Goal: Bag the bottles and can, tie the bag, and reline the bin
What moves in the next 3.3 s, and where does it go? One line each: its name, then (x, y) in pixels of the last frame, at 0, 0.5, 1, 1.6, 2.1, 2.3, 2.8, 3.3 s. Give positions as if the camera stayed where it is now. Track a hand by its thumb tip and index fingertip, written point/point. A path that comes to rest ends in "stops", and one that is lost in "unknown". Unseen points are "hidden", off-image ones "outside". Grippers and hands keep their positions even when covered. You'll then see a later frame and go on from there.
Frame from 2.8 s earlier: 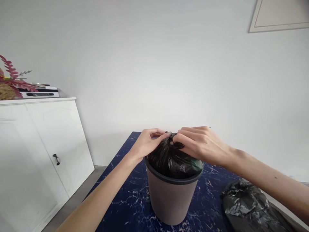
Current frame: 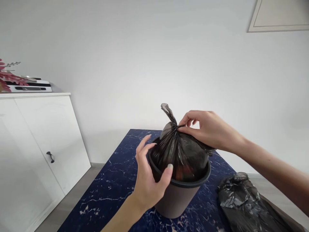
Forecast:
taupe plastic bin with dark rim: (176, 190) (179, 184) (166, 165) (141, 154) (140, 154) (140, 154) (138, 153) (141, 152)
black trash bag filled with bottles and a can: (180, 153) (204, 126) (233, 132) (212, 154) (206, 163) stops
empty black trash bag: (247, 205) (247, 205) (247, 205) (247, 205) (247, 205) (247, 205) (247, 205) (220, 224)
left hand: (167, 163)/(156, 145) (182, 174)/(165, 150) (173, 162)/(166, 162) (148, 150)/(140, 148) (147, 157)/(139, 142) (147, 162)/(134, 143) (139, 171)/(123, 155) (144, 177)/(129, 157)
right hand: (179, 128)/(179, 130) (220, 90)/(222, 86) (252, 115)/(258, 116) (229, 143)/(233, 145) unknown

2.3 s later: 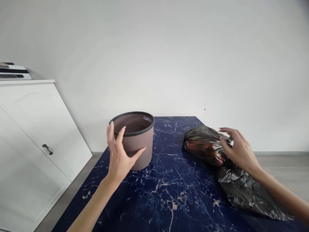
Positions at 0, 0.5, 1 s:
empty black trash bag: (249, 192) (249, 192) (219, 199)
left hand: (144, 148)/(126, 128) (137, 157)/(119, 142) (142, 162)/(125, 144)
right hand: (220, 139)/(218, 131) (245, 184)/(244, 172) (212, 211)/(206, 204)

